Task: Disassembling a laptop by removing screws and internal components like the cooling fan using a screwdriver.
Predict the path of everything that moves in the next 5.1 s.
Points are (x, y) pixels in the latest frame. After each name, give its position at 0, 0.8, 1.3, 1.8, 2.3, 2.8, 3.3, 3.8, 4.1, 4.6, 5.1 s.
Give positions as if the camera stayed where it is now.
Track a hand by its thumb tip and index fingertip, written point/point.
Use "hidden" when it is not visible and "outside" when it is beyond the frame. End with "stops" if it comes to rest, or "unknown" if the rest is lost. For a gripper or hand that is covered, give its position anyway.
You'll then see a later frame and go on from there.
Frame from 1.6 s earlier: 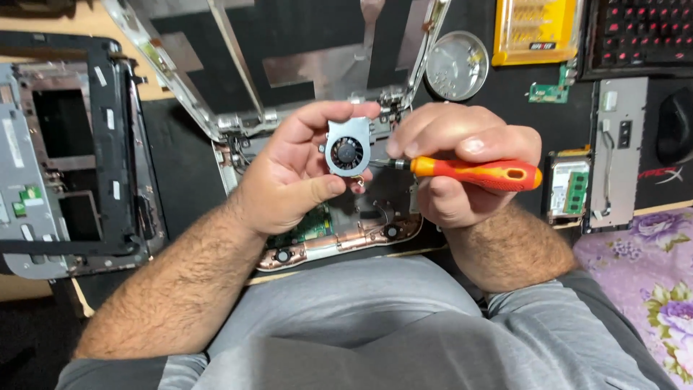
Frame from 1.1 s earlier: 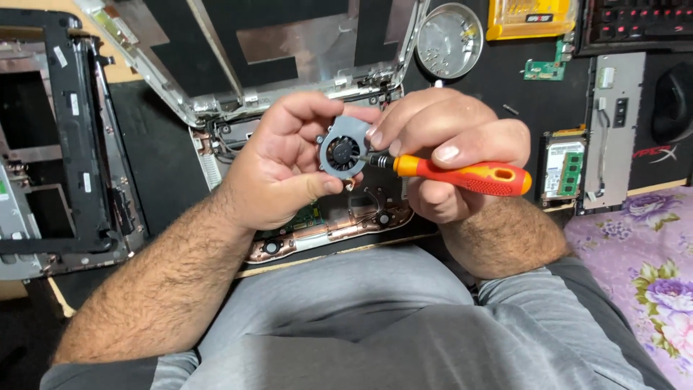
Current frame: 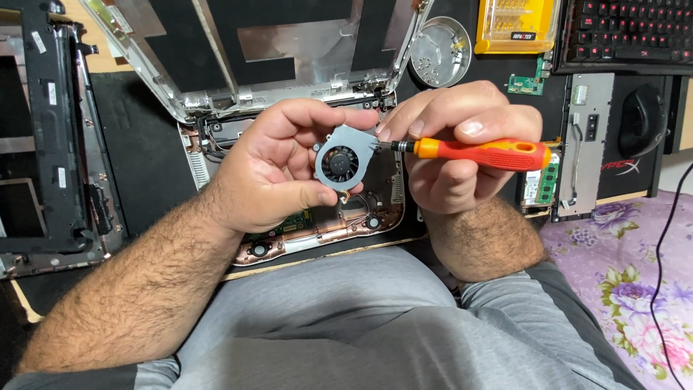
gray laptop cooling fan: (344, 158) (329, 136) (321, 126) (325, 128) (335, 143) (336, 147) (336, 150) (333, 149) (333, 151) (329, 147) (330, 146)
red and orange screwdriver: (463, 152) (413, 197) (363, 234) (418, 192) (414, 176) (414, 180) (414, 184) (406, 180) (406, 166) (404, 169) (409, 161)
left hand: (339, 195)/(342, 122) (335, 181)/(307, 107) (329, 169)/(296, 100) (339, 168)/(303, 99) (347, 180)/(317, 112) (348, 188)/(317, 119) (346, 191)/(317, 122) (345, 188)/(314, 121) (346, 193)/(314, 123) (343, 188)/(310, 117) (344, 186)/(311, 118)
right hand: (468, 169)/(469, 133) (404, 220)/(428, 174) (335, 230)/(337, 212) (395, 215)/(440, 177) (405, 201)/(490, 167) (396, 206)/(475, 174) (390, 210)/(473, 183) (395, 212)/(464, 175) (403, 190)/(464, 152) (395, 188)/(463, 157) (402, 181)/(473, 143)

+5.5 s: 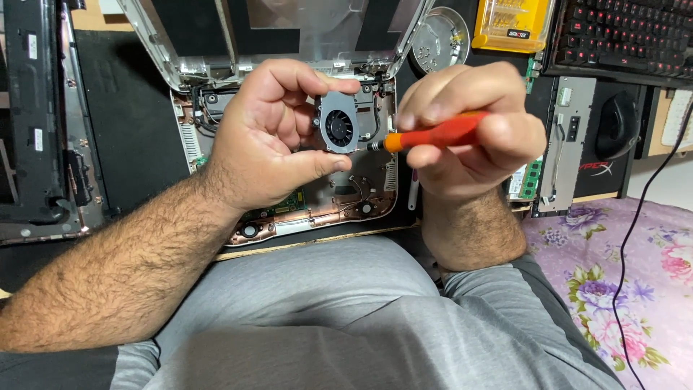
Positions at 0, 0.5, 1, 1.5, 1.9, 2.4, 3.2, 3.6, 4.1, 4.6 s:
gray laptop cooling fan: (338, 122) (337, 124) (338, 122) (337, 122) (335, 121) (339, 134) (318, 107) (347, 126) (349, 141) (348, 143)
red and orange screwdriver: (431, 134) (434, 132) (436, 127) (470, 134) (396, 164) (407, 178) (383, 121) (464, 139) (437, 153) (436, 156)
left hand: (349, 164)/(322, 92) (349, 167)/(322, 93) (348, 163)/(322, 89) (347, 165)/(323, 91) (349, 160)/(327, 89) (343, 152)/(349, 117) (327, 131)/(311, 78) (346, 150)/(356, 98) (346, 161)/(357, 113) (345, 164)/(358, 115)
right hand: (416, 155)/(490, 124) (433, 143)/(508, 102) (426, 143)/(505, 85) (424, 148)/(447, 123) (353, 153)/(374, 157) (362, 157)/(386, 171) (365, 133)/(367, 121) (473, 177)/(507, 115) (429, 172)/(499, 138) (429, 176)/(492, 147)

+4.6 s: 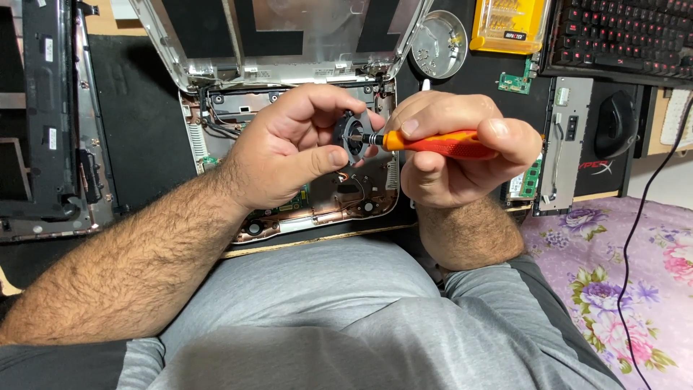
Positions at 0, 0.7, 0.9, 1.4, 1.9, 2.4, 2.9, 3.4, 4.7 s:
red and orange screwdriver: (435, 143) (437, 151) (436, 152) (433, 133) (433, 125) (438, 120) (436, 117) (436, 124) (456, 117)
left hand: (348, 156)/(360, 109) (355, 165)/(356, 106) (354, 163)/(356, 106) (348, 160)/(353, 105) (348, 163)/(354, 105) (354, 171)/(358, 116) (354, 168)/(357, 113) stops
right hand: (429, 164)/(488, 132) (422, 177)/(483, 151) (421, 178)/(480, 157) (428, 155)/(495, 116) (421, 140)/(497, 105) (430, 139)/(525, 90) (430, 130)/(485, 97) (454, 141)/(485, 106) (465, 123)/(518, 104)

